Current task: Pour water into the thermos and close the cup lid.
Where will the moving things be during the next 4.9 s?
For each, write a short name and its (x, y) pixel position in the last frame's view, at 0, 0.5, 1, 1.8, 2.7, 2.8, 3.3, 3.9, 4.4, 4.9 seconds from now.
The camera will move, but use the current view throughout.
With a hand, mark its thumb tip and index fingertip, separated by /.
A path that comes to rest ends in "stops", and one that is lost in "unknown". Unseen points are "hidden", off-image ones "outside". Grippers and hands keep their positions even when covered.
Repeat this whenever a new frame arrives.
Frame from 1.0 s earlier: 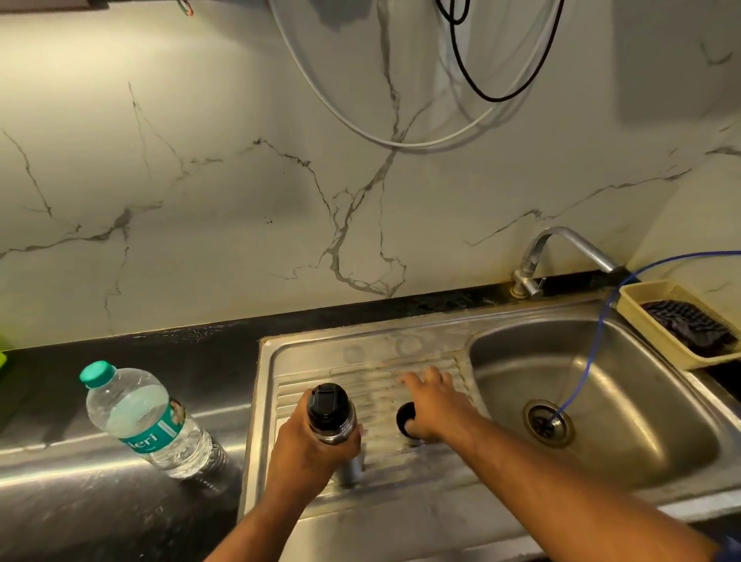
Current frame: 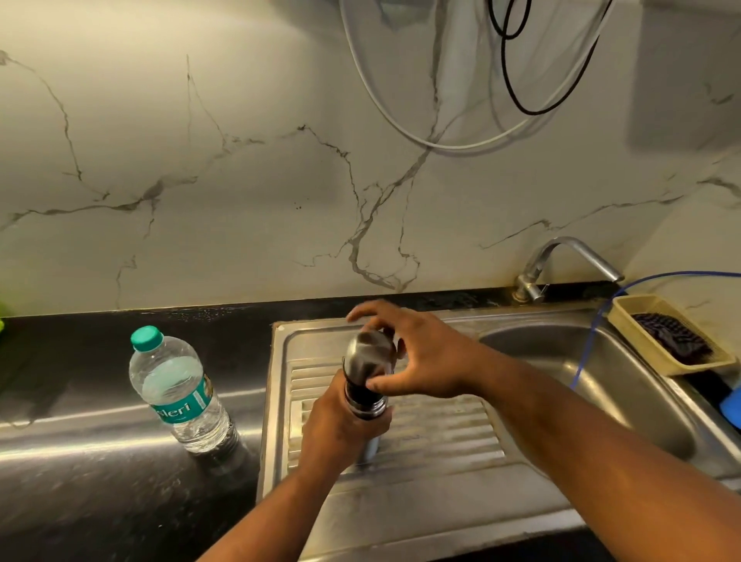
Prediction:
steel thermos flask: (366, 422) (363, 426) (365, 426) (364, 425) (366, 425) (367, 425) (364, 428) (366, 433) (358, 427) (329, 325)
steel thermos cup lid: (369, 357) (362, 385) (363, 382) (362, 389) (362, 386) (362, 386) (358, 392) (363, 387) (357, 379) (326, 288)
left hand: (394, 414)/(370, 379) (395, 412)/(371, 383) (397, 410)/(372, 379) (394, 405)/(370, 379) (394, 404)/(369, 386) (393, 415)/(366, 394) (388, 413)/(367, 390) (393, 421)/(372, 387) (373, 417)/(360, 390) (355, 309)/(328, 290)
right hand: (368, 386)/(350, 321) (365, 403)/(340, 357) (348, 387)/(344, 337) (372, 397)/(335, 370) (335, 379)/(363, 363) (352, 371)/(370, 359) (361, 400)/(348, 363) (338, 409)/(343, 372) (327, 390)/(339, 353) (381, 346)/(384, 331)

